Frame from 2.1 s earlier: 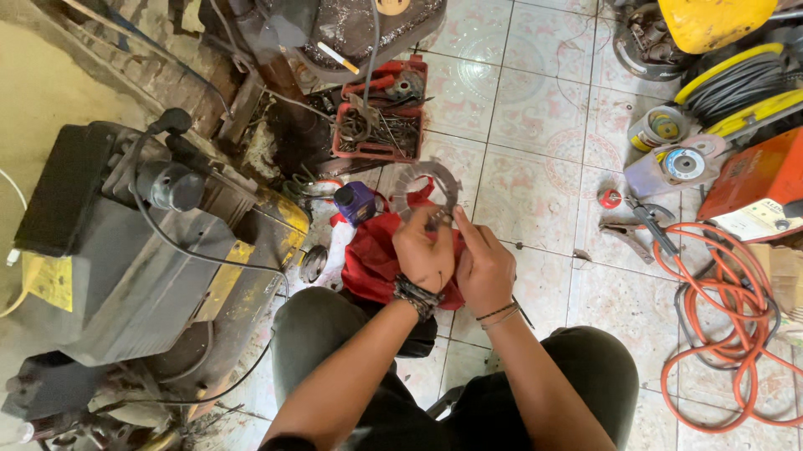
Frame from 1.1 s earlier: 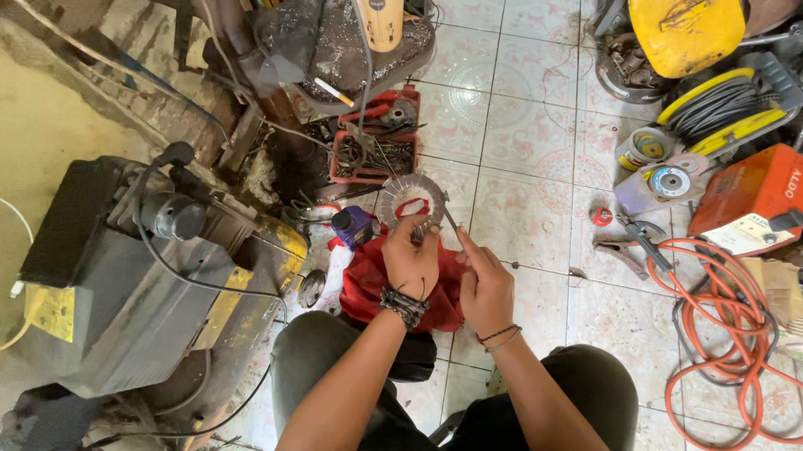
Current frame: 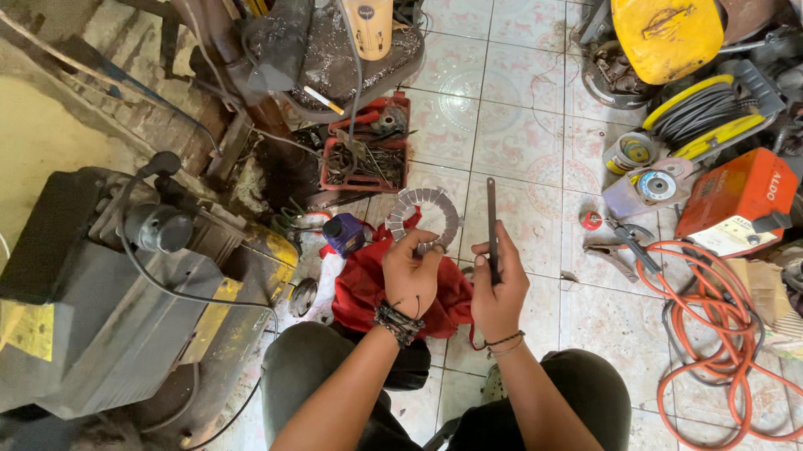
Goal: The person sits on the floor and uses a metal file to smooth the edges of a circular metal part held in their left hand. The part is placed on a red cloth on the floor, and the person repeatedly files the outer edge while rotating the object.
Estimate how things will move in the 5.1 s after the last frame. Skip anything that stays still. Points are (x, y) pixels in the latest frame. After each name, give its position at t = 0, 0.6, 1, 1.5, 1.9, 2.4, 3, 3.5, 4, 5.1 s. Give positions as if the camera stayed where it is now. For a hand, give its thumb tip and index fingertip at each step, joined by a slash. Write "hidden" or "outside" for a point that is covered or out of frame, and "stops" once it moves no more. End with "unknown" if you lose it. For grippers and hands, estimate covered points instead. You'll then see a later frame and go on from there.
grey clutch friction ring: (424, 220) (408, 215) (408, 217) (397, 214) (396, 213) (398, 215) (399, 216) (408, 220) (402, 221) (413, 222)
thin dark hacksaw blade: (493, 251) (478, 260) (466, 260) (459, 266) (458, 267) (465, 272) (464, 276) (468, 272) (466, 275) (473, 282)
left hand: (437, 249)/(439, 241) (429, 240)/(430, 230) (429, 240)/(427, 231) (418, 234)/(416, 223) (421, 235)/(417, 224) (421, 235)/(417, 227) (419, 239)/(418, 231) (425, 241)/(428, 233) (422, 239)/(422, 234) (430, 245)/(432, 241)
right hand: (485, 258)/(500, 226) (470, 264)/(469, 235) (457, 268)/(449, 237) (451, 272)/(442, 241) (451, 273)/(441, 242) (460, 275)/(444, 245) (457, 271)/(436, 242) stops

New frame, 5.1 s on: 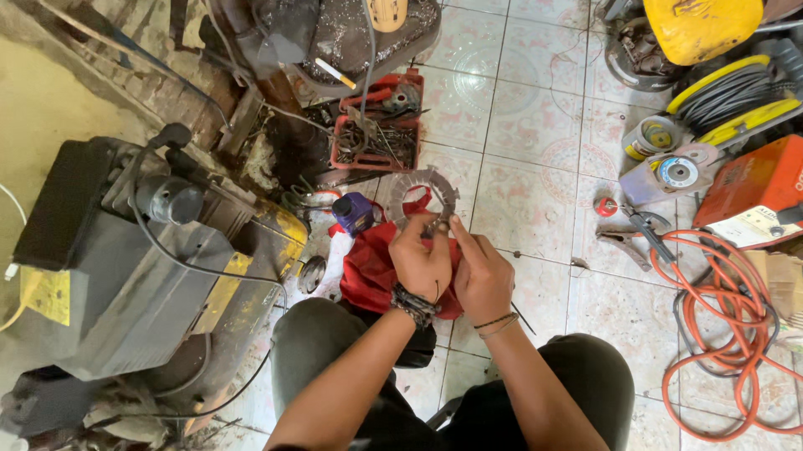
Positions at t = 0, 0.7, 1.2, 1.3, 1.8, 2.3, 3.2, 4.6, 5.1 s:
grey clutch friction ring: (423, 202) (383, 180) (391, 183) (391, 185) (397, 188) (408, 192) (417, 200) (411, 197) (404, 193)
left hand: (439, 225)/(442, 221) (406, 200)/(404, 191) (410, 204)/(411, 195) (411, 209)/(411, 201) (418, 210)/(417, 202) (426, 218)/(428, 211) (439, 223)/(438, 218) (431, 219)/(433, 213) (424, 213)/(423, 210)

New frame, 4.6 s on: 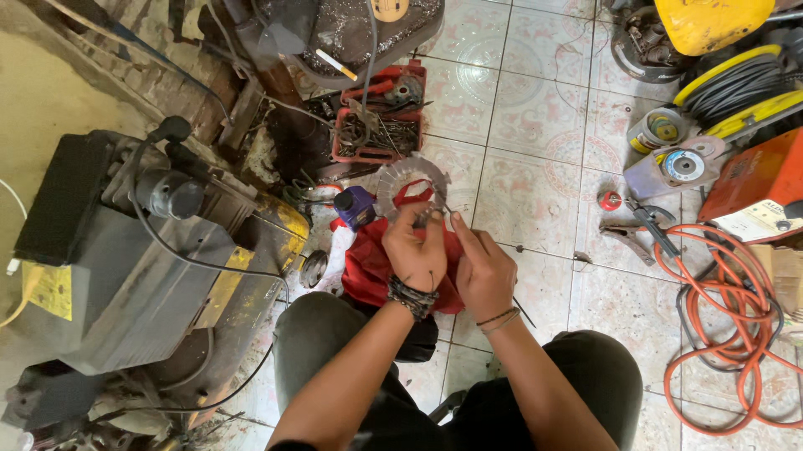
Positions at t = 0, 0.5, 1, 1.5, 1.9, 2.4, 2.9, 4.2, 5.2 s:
grey clutch friction ring: (413, 190) (405, 186) (404, 181) (416, 186) (427, 193) (391, 173) (397, 176) (430, 194) (385, 177)
left hand: (433, 213)/(435, 206) (426, 206)/(425, 203) (425, 203)/(425, 196) (437, 210)/(436, 203) (447, 216)/(449, 212) (416, 195)/(413, 186) (418, 200)/(417, 192) (448, 217)/(450, 213) (407, 196)/(406, 186)

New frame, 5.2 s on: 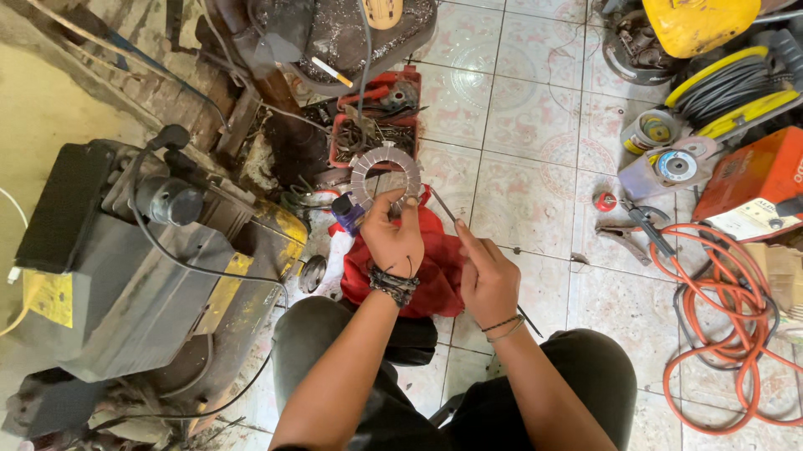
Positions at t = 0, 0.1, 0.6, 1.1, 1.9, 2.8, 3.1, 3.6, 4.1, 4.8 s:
grey clutch friction ring: (385, 182) (389, 182) (392, 183) (413, 193) (427, 199) (436, 198) (457, 205) (461, 213) (480, 207) (431, 198)
thin dark hacksaw blade: (486, 262) (484, 262) (481, 263) (483, 260) (483, 261) (494, 239) (505, 228) (505, 231) (513, 247) (495, 240)
left hand: (407, 200)/(406, 191) (414, 201)/(412, 192) (416, 203)/(413, 194) (433, 214)/(434, 207) (446, 221)/(449, 216) (451, 227)/(451, 213) (462, 237)/(466, 223) (467, 242)/(470, 228) (472, 236)/(441, 190) (447, 217)/(451, 219)
right hand: (477, 255)/(456, 224) (476, 255)/(454, 224) (472, 255)/(451, 226) (474, 250)/(454, 222) (474, 249)/(458, 219) (489, 237)/(495, 205) (498, 229)/(512, 196) (501, 228)/(515, 196) (514, 227)/(534, 197) (493, 233)/(486, 204)

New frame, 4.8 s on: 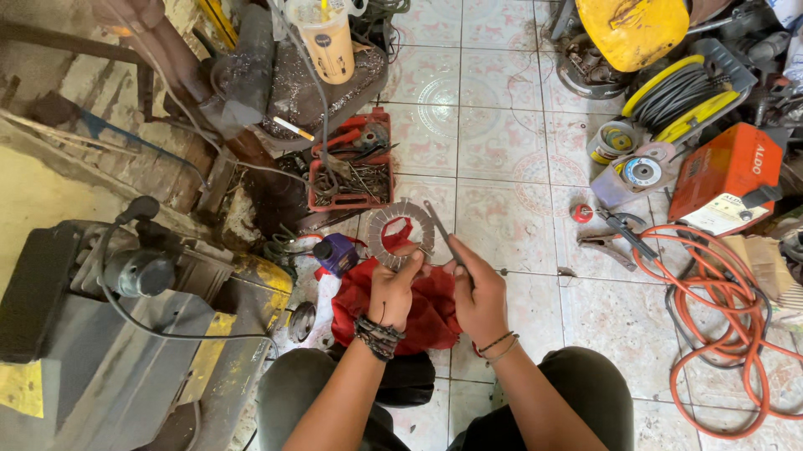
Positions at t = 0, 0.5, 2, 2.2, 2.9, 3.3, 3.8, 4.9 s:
grey clutch friction ring: (401, 236) (383, 231) (364, 224) (382, 231) (354, 220) (365, 222) (371, 224) (378, 228)
thin dark hacksaw blade: (465, 271) (463, 287) stops
left hand: (419, 253)/(423, 254) (405, 248)/(408, 241) (386, 238)/(391, 238) (402, 245)/(406, 244) (377, 237)/(378, 231) (386, 237)/(388, 235) (389, 241)/(392, 239) (398, 243)/(401, 240)
right hand: (462, 264)/(451, 237) (454, 280)/(429, 252) stops

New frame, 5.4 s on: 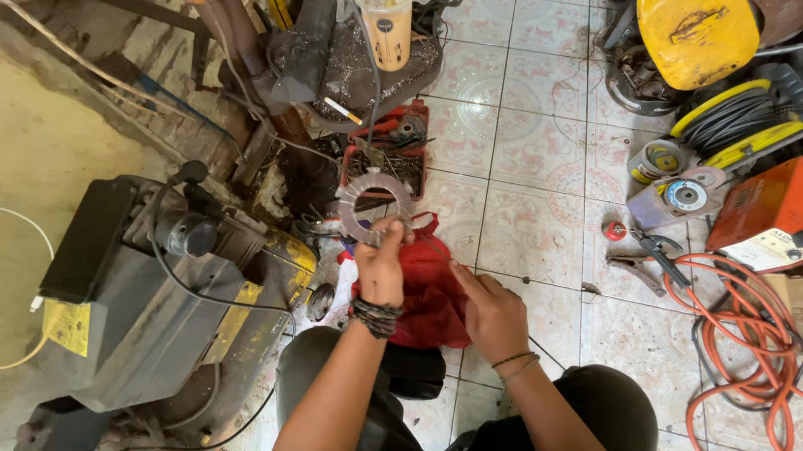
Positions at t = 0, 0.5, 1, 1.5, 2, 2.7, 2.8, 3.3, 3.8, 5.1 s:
grey clutch friction ring: (375, 208) (396, 210) (403, 213) (424, 225) (416, 221) (402, 214) (401, 213) (399, 213) (422, 231) (405, 223)
left hand: (399, 222)/(405, 219) (418, 226)/(421, 224) (425, 230)/(425, 228) (444, 241)/(448, 241) (436, 238)/(439, 234) (423, 232)/(424, 229) (422, 232)/(422, 230) (420, 229)/(420, 227) (441, 245)/(446, 248) (421, 247)/(432, 265)
right hand: (476, 290)/(452, 262) (481, 285)/(461, 255) (483, 285)/(463, 256) (485, 284)/(466, 253) (484, 285)/(463, 254) (483, 284)/(463, 255) (484, 285)/(465, 255) (481, 285)/(462, 256) (481, 277)/(460, 248) (481, 287)/(460, 259)

